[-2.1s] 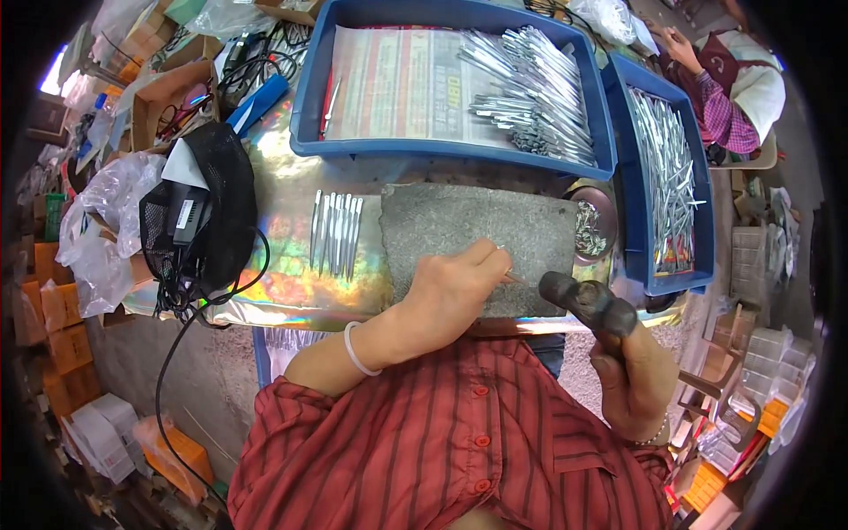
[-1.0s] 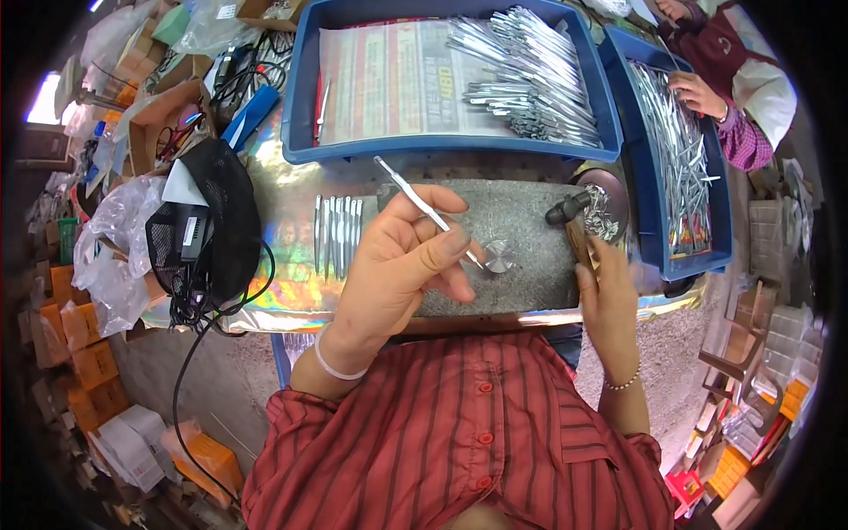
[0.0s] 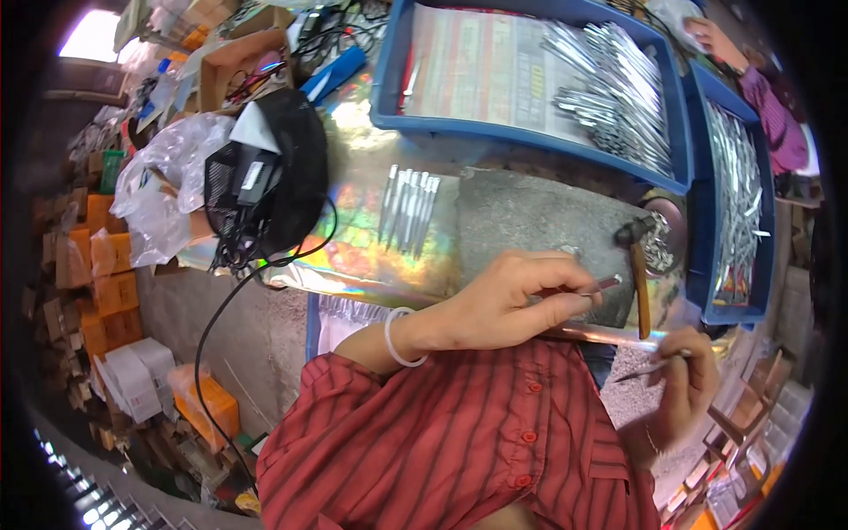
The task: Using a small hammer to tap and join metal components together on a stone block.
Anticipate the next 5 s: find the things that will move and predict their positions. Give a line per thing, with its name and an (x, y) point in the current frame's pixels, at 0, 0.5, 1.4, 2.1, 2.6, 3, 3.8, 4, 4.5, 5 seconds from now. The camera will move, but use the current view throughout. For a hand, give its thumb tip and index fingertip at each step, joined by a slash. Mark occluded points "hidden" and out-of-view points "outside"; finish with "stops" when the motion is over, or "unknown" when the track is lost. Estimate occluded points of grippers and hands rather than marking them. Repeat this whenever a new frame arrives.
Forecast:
slim silver metal handle: (588, 289) (582, 306) (562, 310) (591, 299) (603, 310) (608, 322) (617, 348) (617, 344) (627, 331) (551, 254)
thin dark metal pick tool: (649, 368) (602, 301) (599, 275) hidden hidden hidden hidden hidden hidden (677, 262)
left hand: (579, 309)/(591, 298) (562, 307)/(568, 293) (573, 305)/(569, 299) (617, 275)/(604, 278) (627, 288)/(617, 292) (633, 304)/(620, 310) (647, 337)/(631, 333) (649, 331)/(634, 328) (648, 332)/(636, 326) (549, 250)/(542, 237)
right hand: (678, 356)/(669, 354) (592, 301)/(601, 291) (588, 274)/(595, 282) (614, 240)/(620, 256) (628, 254)/(631, 270) (637, 271)/(638, 287) (656, 304)/(654, 317) (655, 299)/(653, 312) (668, 296)/(664, 303) (679, 267)/(686, 261)

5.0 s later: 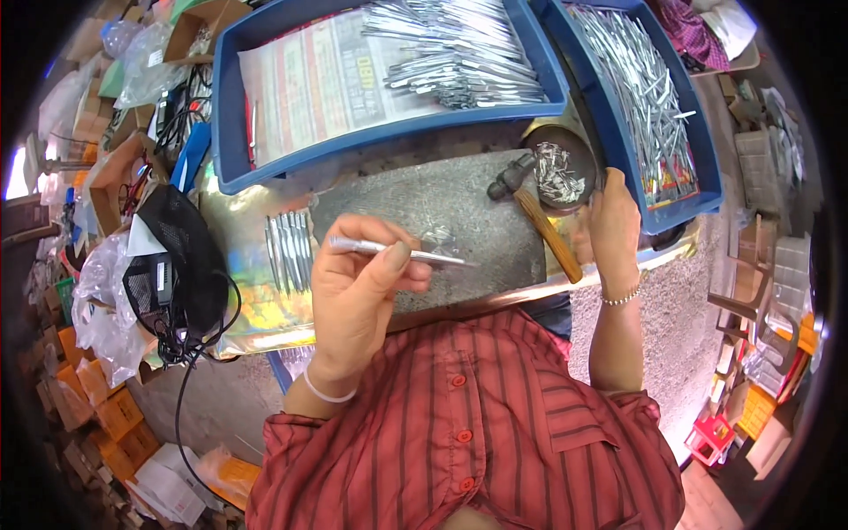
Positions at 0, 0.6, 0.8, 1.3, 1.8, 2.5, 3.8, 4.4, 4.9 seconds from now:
slim silver metal handle: (400, 252) (459, 295) (457, 290) (453, 289) (455, 287) (465, 295) (465, 288) (465, 290) (459, 295)
thin dark metal pick tool: (598, 185) (599, 225) stops
left hand: (394, 250)/(385, 238) (447, 311)/(442, 295) (449, 310)/(448, 289) (453, 299)/(456, 287) (451, 291)/(466, 271) (469, 313)/(466, 286) (463, 286)/(474, 283) (475, 310)/(454, 293) (470, 306)/(449, 297)
right hand: (602, 190)/(609, 180) (468, 265)/(466, 263) (452, 267)/(448, 263) (439, 253)/(445, 258) (439, 256)/(441, 255) (464, 250)/(451, 260) (455, 244)/(455, 251) (469, 248)/(461, 248) (458, 256)/(458, 257)

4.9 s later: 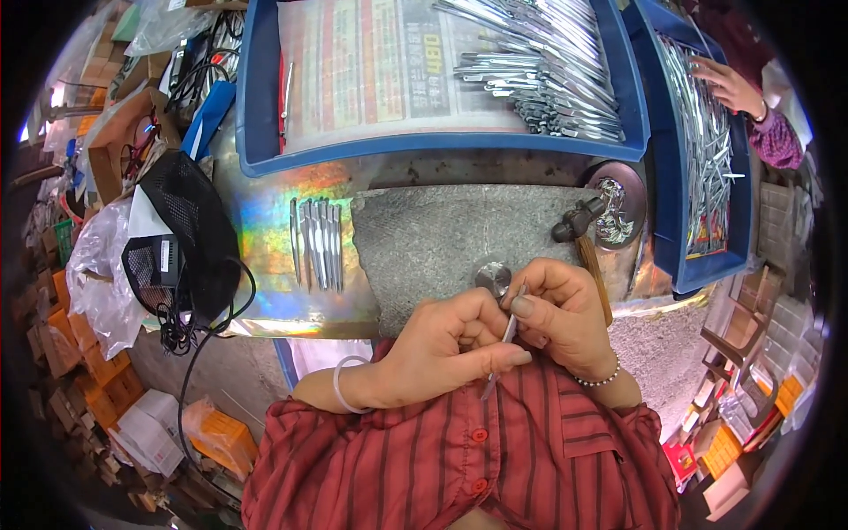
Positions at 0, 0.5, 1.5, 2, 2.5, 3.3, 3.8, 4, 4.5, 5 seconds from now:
small ball-peen hammer with wooden handle: (587, 252) (587, 252) (587, 252) (587, 252) (586, 252) (597, 242) (571, 264) (562, 273) (574, 265) (598, 252)
slim silver metal handle: (506, 338) (491, 345) (470, 351) (417, 311) (274, 251) (298, 242) stops
slim silver metal handle: hidden hidden hidden hidden hidden hidden hidden hidden (464, 24) (446, 102)
left hand: (517, 354)/(496, 340) (492, 352)/(498, 343) (471, 350)/(487, 342) (379, 320)/(402, 304) (277, 250)/(269, 232) (292, 236)/(279, 222) (450, 33)/(450, 18) (455, 19)/(459, 8) (440, 23)/(441, 17) (475, 166)/(455, 149)
right hand: (515, 302)/(512, 299) (485, 312)/(494, 304) (460, 316)/(475, 308) (470, 325)/(473, 303) (597, 261)/(602, 241) (599, 265)/(613, 236) (554, 287)/(553, 273) (546, 292)/(545, 284) (553, 287)/(550, 278) (570, 278)/(567, 269)

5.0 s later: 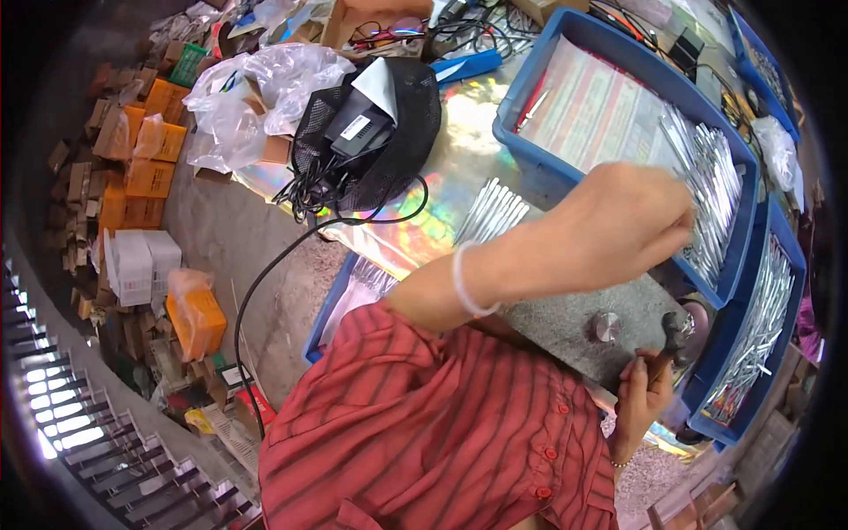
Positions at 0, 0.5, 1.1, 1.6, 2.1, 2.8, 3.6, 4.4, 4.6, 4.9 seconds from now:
small ball-peen hammer with wooden handle: (665, 352) (695, 353) (697, 332) (697, 333) (708, 342) (710, 345) (715, 346) (729, 354) (722, 351) (717, 348)
slim silver metal handle: (639, 193) (582, 283) (581, 294) (578, 300) (575, 310) (576, 313) (620, 330) (628, 337) (618, 340) (613, 344)
left hand: (683, 236)/(678, 223) (582, 291)/(590, 284) (580, 299)/(587, 287) (578, 301)/(586, 290) (584, 310)/(598, 297) (588, 317)/(597, 308) (610, 341)/(609, 329) (611, 365)/(608, 350) (607, 366)/(607, 351) (603, 363)/(607, 350)
right hand: (639, 361)/(639, 354) (683, 360)/(689, 357) (683, 339)/(690, 343) (686, 340)/(691, 344) (691, 344)/(691, 350) (693, 346)/(698, 339) (701, 348)/(702, 341) (714, 350)/(713, 346) (710, 347)/(710, 344) (704, 344)/(701, 347)

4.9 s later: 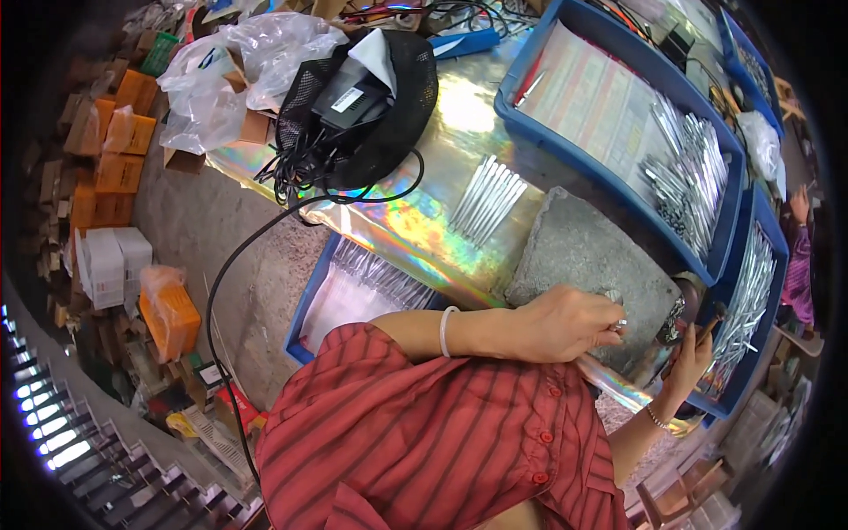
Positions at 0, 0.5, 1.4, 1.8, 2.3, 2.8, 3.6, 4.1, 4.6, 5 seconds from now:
small ball-peen hammer with wooden handle: (706, 329) (710, 342) (695, 312) (685, 310) (657, 320) (642, 307) (661, 331) stops
slim silver metal handle: (619, 323) (611, 307) (602, 282) (598, 281) (587, 285) (575, 260) (577, 272) (579, 270) (584, 280) (592, 276)
left hand: (611, 343)/(612, 329) (620, 332)/(623, 327) (607, 295)/(612, 292) (605, 295)/(610, 297) (601, 297)/(603, 301) (583, 273)/(585, 271) (592, 298)/(595, 294) (594, 299)/(595, 295) (599, 299)/(599, 299) (602, 296)/(601, 298)
right hand: (694, 325)/(690, 327) (689, 344)/(691, 344) (633, 326)/(634, 320) (625, 320)/(627, 317) (599, 325)/(626, 313) (602, 320)/(626, 298) (620, 340)/(633, 320) stops

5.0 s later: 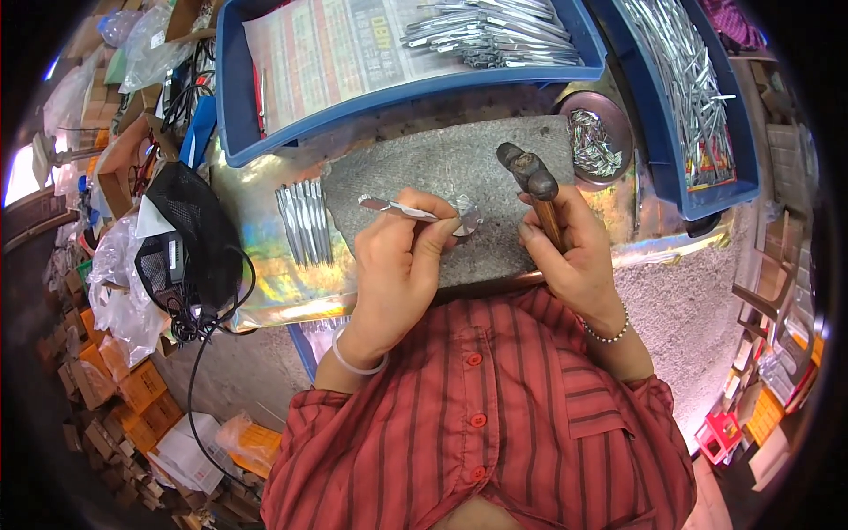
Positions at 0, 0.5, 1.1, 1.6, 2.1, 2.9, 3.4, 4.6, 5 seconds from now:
small ball-peen hammer with wooden handle: (542, 204) (550, 244) (600, 272) (583, 296) hidden (569, 189) (560, 196) stops
slim silver metal handle: (412, 212) (488, 256) (482, 233) (488, 233) (486, 236) (327, 198) (364, 199) (395, 243) (400, 248)
thin dark metal pick tool: (636, 204) (636, 204) (636, 204) (636, 204) (636, 204) (636, 204) (636, 204) (466, 423) hidden
left hand: (445, 219)/(447, 222) (461, 258)/(468, 238) (456, 236)/(469, 231) (458, 235)/(471, 226) (461, 233)/(471, 227) (359, 203)/(384, 211) (408, 232)/(420, 197) (400, 242)/(427, 226) (407, 239)/(430, 206)
right hand: (530, 232)/(530, 197) (498, 288)/(496, 250) (598, 322)/(594, 243) (589, 336)/(591, 271) (602, 363)/(605, 317) (587, 231)/(589, 182) (649, 188)/(655, 161) (432, 436)/(420, 434) (347, 528)/(330, 497)

